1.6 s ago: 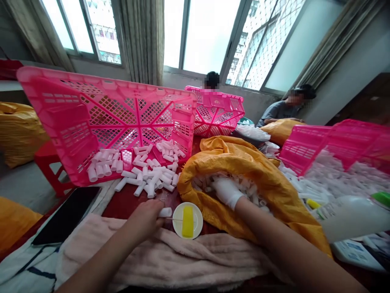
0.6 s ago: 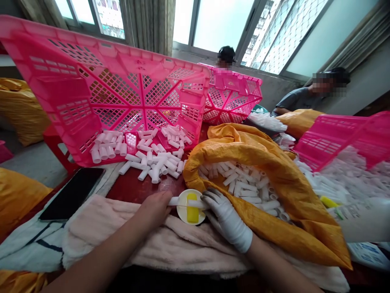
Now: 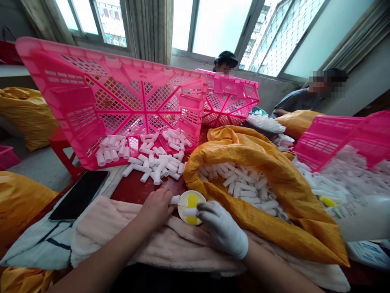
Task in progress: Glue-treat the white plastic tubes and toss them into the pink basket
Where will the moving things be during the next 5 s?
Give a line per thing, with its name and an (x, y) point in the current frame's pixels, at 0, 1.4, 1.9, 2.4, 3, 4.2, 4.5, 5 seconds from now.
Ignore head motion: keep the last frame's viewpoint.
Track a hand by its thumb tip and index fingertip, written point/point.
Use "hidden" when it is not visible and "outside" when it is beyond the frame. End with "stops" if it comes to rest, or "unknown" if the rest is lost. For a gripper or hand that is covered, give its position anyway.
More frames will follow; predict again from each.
short white plastic cap: hidden (158, 181) (170, 198) (174, 202) (173, 203) (193, 222) (212, 245) hidden
white plastic tube: hidden hidden hidden hidden (196, 206) (200, 221) (226, 247) hidden
left hand: (173, 203)/(170, 202) (154, 179)/(159, 179) (168, 201)/(169, 201) (174, 204)/(172, 207) (172, 207)/(171, 208) (195, 227)/(191, 224) (184, 224)/(188, 216) (157, 186)/(154, 183)

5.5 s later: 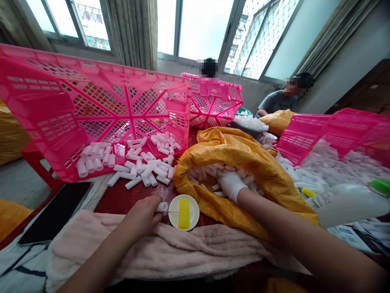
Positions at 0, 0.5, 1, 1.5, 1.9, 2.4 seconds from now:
white plastic tube: hidden (190, 192) (189, 201) (188, 208) (186, 213) (187, 208)
left hand: (158, 212)/(158, 213) (167, 212)/(162, 214) (168, 212)/(162, 214) (169, 211)/(161, 213) (168, 212)/(161, 213) (165, 212)/(166, 207)
right hand: (214, 174)/(214, 168) (194, 200)/(192, 198) (194, 202)/(187, 200) (195, 213)/(187, 206) (195, 217)/(188, 212) (197, 208)/(196, 199)

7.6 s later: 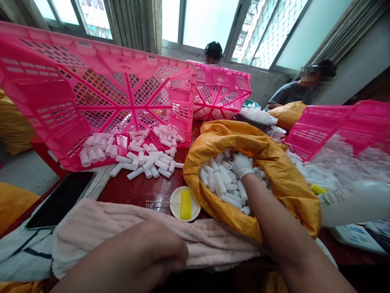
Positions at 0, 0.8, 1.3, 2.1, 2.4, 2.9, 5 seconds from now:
short white plastic cap: hidden (142, 152) (150, 167) (166, 197) (165, 196) (166, 197) hidden
white plastic tube: hidden hidden hidden (187, 188) (188, 193) (186, 204) hidden
left hand: (167, 241)/(167, 250) (144, 163)/(150, 161) unknown
right hand: (225, 158)/(230, 155) (229, 158)/(232, 157) (222, 151)/(222, 156) (194, 192)/(186, 187) (196, 196)/(188, 191) (197, 206)/(188, 201) unknown

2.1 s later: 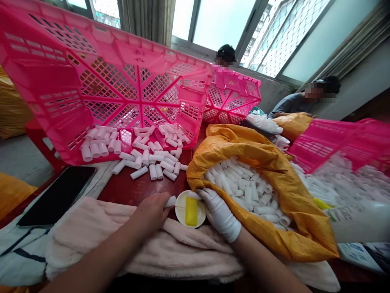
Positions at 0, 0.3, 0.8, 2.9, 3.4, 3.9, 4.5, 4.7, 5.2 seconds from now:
white plastic tube: (194, 195) (195, 199) (193, 211) hidden hidden hidden hidden hidden hidden
short white plastic cap: hidden hidden hidden (175, 189) (175, 204) (172, 201) stops
white plastic tube: hidden hidden hidden hidden hidden (197, 200) (192, 197) (191, 202) (192, 208)
left hand: (171, 206)/(167, 208) (171, 205)/(167, 207) (170, 205)/(166, 206) (170, 195)/(170, 189) (168, 210)/(168, 206) (172, 206)/(167, 207) stops
right hand: (201, 199)/(193, 193) (203, 203)/(196, 198) (203, 214)/(194, 209) unknown

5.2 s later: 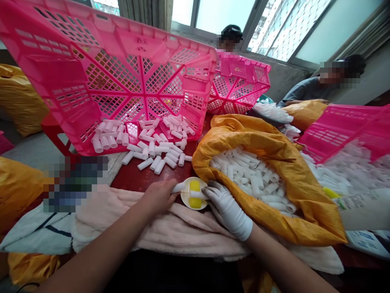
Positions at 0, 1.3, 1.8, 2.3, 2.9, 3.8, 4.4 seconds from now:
short white plastic cap: (179, 187) (273, 248) hidden hidden hidden hidden hidden
white plastic tube: (198, 195) (297, 261) hidden hidden hidden hidden hidden
short white plastic cap: hidden hidden (182, 154) (178, 186) (180, 186) (181, 186) (189, 191)
white plastic tube: hidden hidden hidden (211, 172) (198, 189) (196, 203) (205, 190)
left hand: (179, 192)/(175, 192) (194, 166)/(189, 167) (182, 161)/(177, 160) (179, 190)/(173, 192) (180, 189)/(174, 190) (180, 190)/(176, 190) (189, 194)/(186, 192)
right hand: (208, 200)/(201, 195) (299, 260)/(299, 245) (265, 197)/(257, 191) (214, 175)/(210, 169) (207, 192)/(198, 187) (205, 207)/(198, 202) (215, 189)/(210, 185)

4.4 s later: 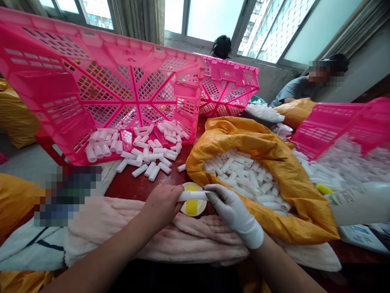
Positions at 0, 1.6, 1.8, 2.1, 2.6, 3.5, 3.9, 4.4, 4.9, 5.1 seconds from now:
short white plastic cap: hidden hidden hidden (171, 192) (173, 194) (172, 191) (189, 206) (218, 235) hidden hidden
white plastic tube: hidden hidden (215, 179) (195, 185) (194, 198) (193, 202) (201, 204) (233, 237) hidden hidden
short white plastic cap: hidden hidden hidden hidden hidden hidden hidden hidden (168, 166) (170, 185)
right hand: (208, 192)/(203, 189) (227, 172)/(224, 171) (217, 182)/(212, 174) (203, 186)/(195, 183) (204, 201)/(194, 197) (205, 206)/(200, 201) (201, 204)/(196, 197) (246, 237)/(238, 226) (301, 245)/(293, 231) (234, 182)/(228, 174)

